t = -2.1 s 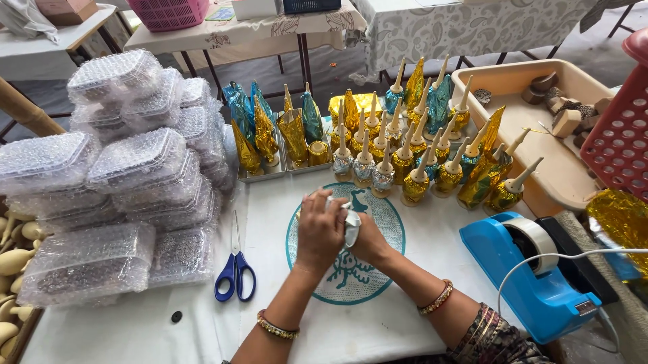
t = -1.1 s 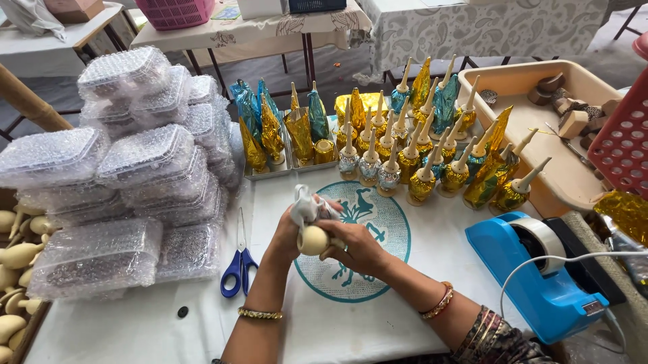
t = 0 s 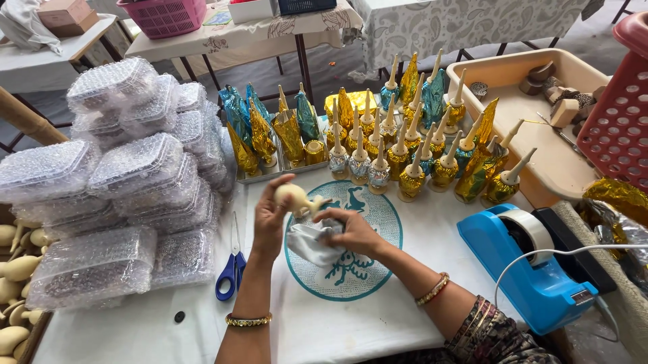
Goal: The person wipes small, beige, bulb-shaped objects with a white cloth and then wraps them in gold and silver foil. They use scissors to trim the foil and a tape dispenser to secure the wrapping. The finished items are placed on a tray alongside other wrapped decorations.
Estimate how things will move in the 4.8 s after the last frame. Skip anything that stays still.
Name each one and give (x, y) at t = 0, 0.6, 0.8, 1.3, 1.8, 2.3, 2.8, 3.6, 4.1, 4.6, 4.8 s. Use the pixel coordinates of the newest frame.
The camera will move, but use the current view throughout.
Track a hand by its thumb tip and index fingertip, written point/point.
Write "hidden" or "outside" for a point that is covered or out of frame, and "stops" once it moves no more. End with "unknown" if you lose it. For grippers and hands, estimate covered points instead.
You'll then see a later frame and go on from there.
beige bulb-shaped wooden piece: (291, 197) (320, 230) (325, 236) (326, 243) (324, 244) hidden hidden hidden hidden (319, 221) (323, 227)
white wiping cloth: (314, 241) (334, 214) (327, 208) (337, 228) (337, 233) (331, 225) (333, 226) (331, 226) stops
beige tapered wooden stopper: (316, 203) (316, 203) (316, 203) (316, 203) (316, 203) (316, 203) (316, 203) (316, 203) (316, 203) (316, 203) (303, 195)
left hand: (296, 201)/(297, 181) (327, 217)/(319, 213) (340, 231)/(330, 226) (339, 234)/(327, 231) (336, 235)/(328, 229) (320, 213)/(316, 214) (323, 211)/(321, 213) (323, 215)/(321, 216) (319, 207)/(319, 214) stops
right hand: (321, 243)/(315, 222) (328, 216)/(319, 201) (327, 214)/(325, 194) (326, 222)/(315, 217) (331, 255)/(314, 235) (324, 237)/(326, 223) (327, 237)/(330, 232) (327, 240)/(330, 232) (327, 238)/(330, 225) (323, 235)/(325, 224) (330, 233)/(331, 219)

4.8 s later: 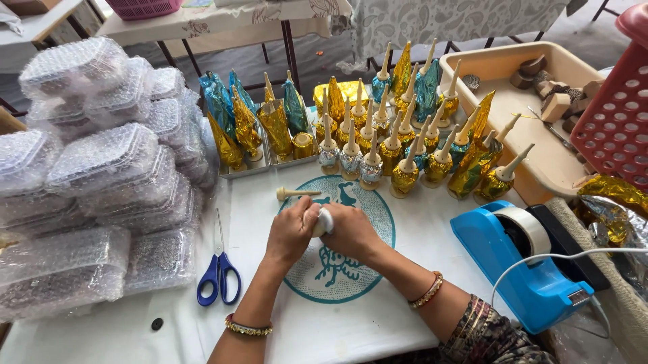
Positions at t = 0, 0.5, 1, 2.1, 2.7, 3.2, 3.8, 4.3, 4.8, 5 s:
beige bulb-shaped wooden piece: (317, 226) (318, 225) (308, 232) (310, 228) (309, 231) (311, 228) (312, 209) (324, 220) (328, 221) (330, 221)
white wiping cloth: (325, 219) (331, 221) (316, 227) (320, 223) (321, 224) (327, 223) (334, 210) (331, 206) (320, 223) (331, 202)
beige tapered wooden stopper: (297, 193) (300, 178) stops
left hand: (316, 204)/(313, 213) (321, 209)/(316, 215) (305, 206)/(306, 216) (319, 218)/(314, 216) (315, 218)/(314, 222) (320, 223)/(317, 213) (329, 230)/(319, 203) (329, 221)/(321, 205) (338, 238)/(334, 222) (329, 225)/(326, 217)
right hand: (323, 232)/(325, 218) (323, 235)/(327, 223) (319, 235)/(321, 219) (322, 238)/(322, 219) (324, 242)/(322, 220) (325, 243)/(323, 225) (317, 229)/(319, 209) (315, 219)/(315, 198) (305, 233)/(308, 216) (323, 205)/(314, 202)

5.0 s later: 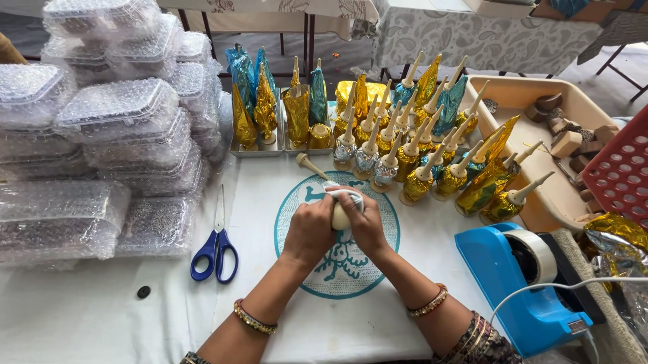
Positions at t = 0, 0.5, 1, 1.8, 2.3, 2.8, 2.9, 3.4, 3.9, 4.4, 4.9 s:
beige bulb-shaped wooden piece: (340, 215) hidden hidden hidden hidden (349, 210) (347, 212) (341, 208) (291, 199) hidden hidden
white wiping cloth: (346, 196) (335, 223) (347, 214) (356, 201) (350, 207) (364, 204) (364, 203) (379, 192) (342, 215) (342, 220) (359, 189)
left hand: (337, 220)/(335, 212) (337, 238)/(345, 217) (333, 198)/(342, 206) (331, 200)/(330, 213) (328, 197)/(337, 213) (335, 200)/(338, 210) (332, 197)/(338, 211) (357, 230)/(347, 203) (304, 219)/(288, 195) (329, 175)/(330, 173) (334, 165)/(337, 164)
right hand: (339, 198)/(328, 195) (322, 229)/(328, 212) (336, 214)/(343, 204) (348, 200)/(348, 198) (335, 216)/(340, 206) (346, 204)/(345, 199) (351, 199)/(349, 196) (377, 184)/(367, 186) (332, 244)/(332, 207) (349, 247)/(328, 212) (354, 206)/(351, 186)

